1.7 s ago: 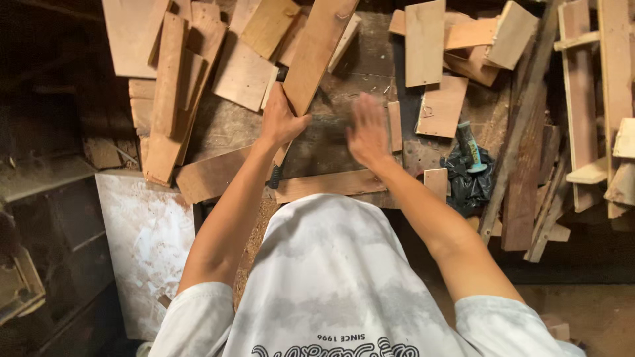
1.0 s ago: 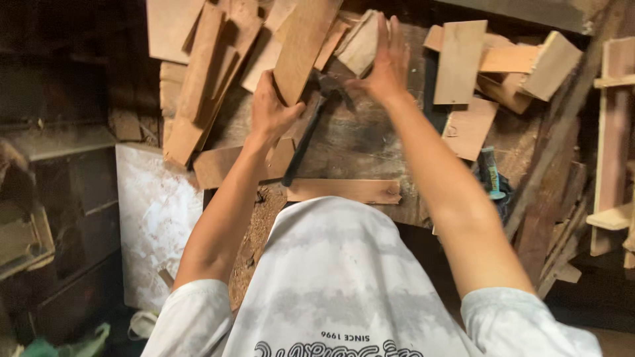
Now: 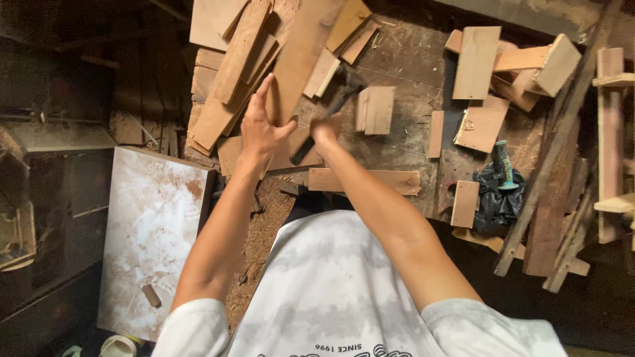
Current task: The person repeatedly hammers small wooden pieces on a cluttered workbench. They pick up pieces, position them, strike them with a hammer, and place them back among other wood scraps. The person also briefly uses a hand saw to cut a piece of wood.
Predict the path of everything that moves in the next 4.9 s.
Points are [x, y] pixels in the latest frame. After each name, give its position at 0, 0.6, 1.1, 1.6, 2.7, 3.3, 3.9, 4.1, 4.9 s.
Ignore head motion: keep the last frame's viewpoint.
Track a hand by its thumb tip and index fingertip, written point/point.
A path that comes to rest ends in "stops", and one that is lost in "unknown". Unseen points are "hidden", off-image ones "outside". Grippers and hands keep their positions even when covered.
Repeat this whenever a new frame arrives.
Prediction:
long flat wooden plank: [300, 58] [348, 96] [358, 112] [364, 107] [346, 122] [338, 128] [333, 130] stops
black claw hammer: [328, 116] [447, 120] [427, 126] [448, 142] [436, 152] [426, 157] [426, 142] [438, 147] [433, 145]
left hand: [295, 121]/[269, 74] [328, 130]/[338, 91] [340, 128]/[361, 103] [369, 131]/[370, 82] [393, 119]/[398, 84] [380, 123]/[392, 90] [381, 127]/[391, 95] [381, 128]/[392, 97] [384, 127]/[395, 91]
right hand: [319, 117]/[328, 117] [420, 132]/[434, 123] [410, 124]/[421, 120] [427, 142]/[436, 142] [425, 143]/[431, 139] [413, 156]/[426, 157] [418, 139]/[428, 145] [426, 137]/[429, 148] [423, 138]/[424, 153]

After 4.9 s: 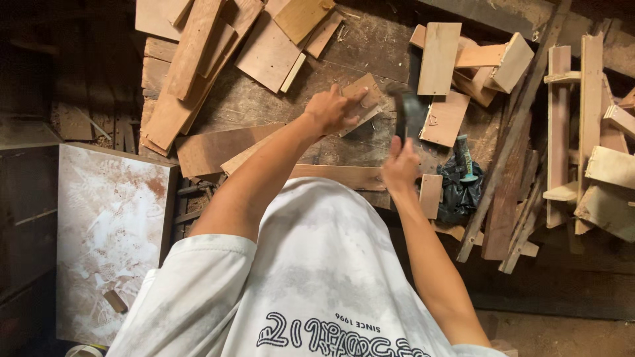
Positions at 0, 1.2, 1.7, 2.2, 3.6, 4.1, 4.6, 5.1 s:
right hand: [395, 135]/[395, 150] [394, 125]/[397, 140] [395, 123]/[397, 138] [391, 131]/[395, 145] [396, 125]/[403, 125] [396, 131]/[398, 146] stops

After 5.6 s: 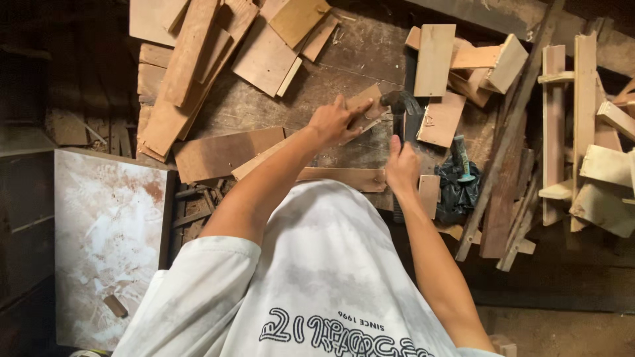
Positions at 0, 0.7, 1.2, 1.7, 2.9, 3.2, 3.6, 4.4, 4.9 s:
long flat wooden plank: [313, 134] [312, 134] [312, 136] [308, 135] [306, 138] [307, 138] [314, 134] [281, 115] [272, 119]
black claw hammer: [400, 151] [407, 136] [397, 144] [402, 148] [402, 151] [401, 144] [403, 153] [384, 137] [380, 154]
left hand: [362, 132]/[373, 98] [361, 132]/[369, 100] [360, 134]/[370, 101] [352, 136]/[363, 101] [355, 134]/[363, 102] [355, 134]/[361, 102] [348, 135]/[357, 92] [328, 112]/[338, 87] [321, 126]/[335, 93]
right hand: [393, 137]/[395, 152] [400, 138]/[398, 143] [389, 135]/[393, 140] [397, 140]/[398, 151] [400, 139]/[399, 145] [394, 138]/[396, 140] [394, 143]/[395, 150] [375, 136]/[385, 144] [368, 156]/[379, 168]

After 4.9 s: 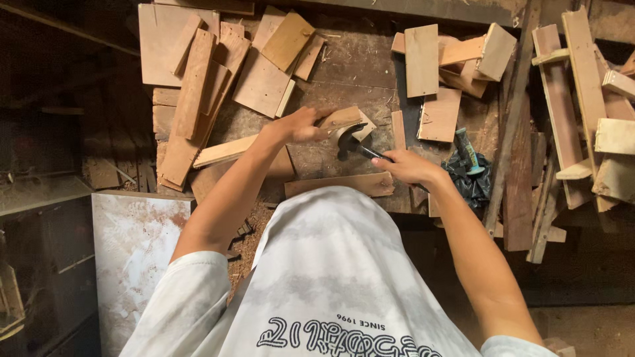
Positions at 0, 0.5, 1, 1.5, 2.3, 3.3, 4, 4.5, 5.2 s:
long flat wooden plank: [278, 139] [276, 156] [279, 143] [272, 150] [276, 139] [308, 135] [308, 131] [300, 134] [295, 138]
black claw hammer: [386, 160] [420, 158] [390, 172] [397, 167] [390, 168] [365, 157] [405, 162] [397, 164] [387, 169]
left hand: [324, 140]/[335, 107] [313, 144]/[326, 118] [325, 143]/[340, 123] [320, 145]/[333, 134] [318, 144]/[336, 122] [311, 96]/[320, 126] [332, 119]/[327, 131] [339, 129]/[332, 118] [343, 141]/[334, 123]
right hand: [374, 162]/[387, 173] [401, 167]/[410, 165] [387, 188]/[393, 188] [394, 182]/[402, 182] [389, 184]/[399, 181] [354, 158]/[358, 161] [402, 151]/[405, 159] [392, 172]/[398, 179] [387, 180]/[390, 186]

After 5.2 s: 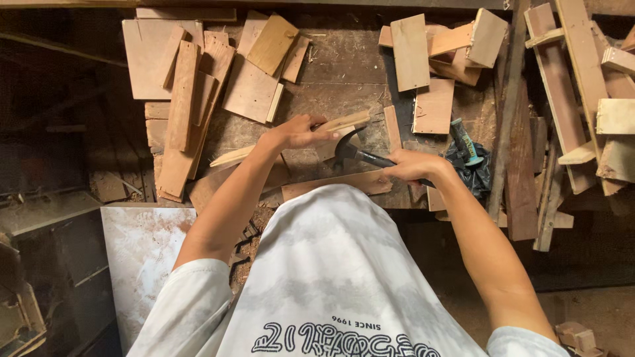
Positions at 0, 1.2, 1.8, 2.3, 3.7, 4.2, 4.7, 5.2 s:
long flat wooden plank: [290, 140] [282, 140] [281, 134] [282, 133] [280, 120] [282, 127] [284, 127] [271, 123]
black claw hammer: [385, 164] [385, 154] [386, 128] [378, 136] [376, 144] [379, 141] [373, 144] [365, 157]
left hand: [337, 139]/[329, 121] [331, 118]/[321, 133] [336, 110]/[311, 132] [329, 112]/[309, 128] [323, 102]/[312, 96] [329, 113]/[315, 109] [326, 110]/[313, 113] [326, 114]/[304, 116]
right hand: [386, 175]/[389, 180] [386, 165]/[395, 165] [389, 140]/[398, 143] [376, 145]/[384, 144] [374, 153]/[383, 159] [376, 149]/[388, 153] [368, 148]/[375, 154] [354, 156]/[362, 162]

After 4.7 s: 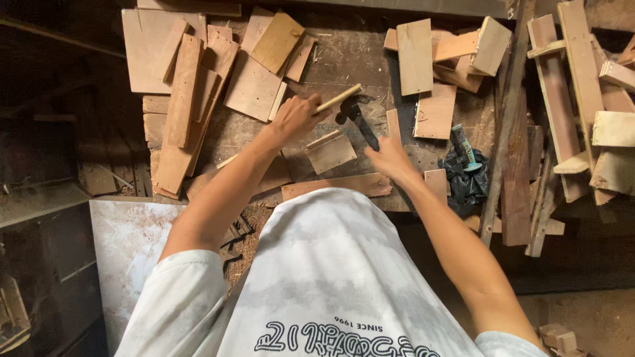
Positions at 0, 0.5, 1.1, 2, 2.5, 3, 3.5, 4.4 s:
long flat wooden plank: [288, 126] [274, 122] [294, 84] [218, 61] [271, 85] [221, 102] [301, 79] [307, 99]
black claw hammer: [375, 146] [366, 159] [380, 157] [340, 141] stops
left hand: [330, 110]/[316, 112] [330, 114]/[307, 116] [310, 65]/[302, 75] [195, 6]/[179, 5] [278, 36]/[271, 42] [209, 40]/[205, 50] [310, 79]/[292, 74] [410, 126]/[389, 99]
right hand: [370, 150]/[377, 156] [355, 157]/[363, 164] [367, 150]/[373, 157] [364, 145]/[367, 136] [290, 182]/[291, 167] [285, 180]/[284, 181] [378, 134]/[386, 127] [412, 136]/[417, 139]

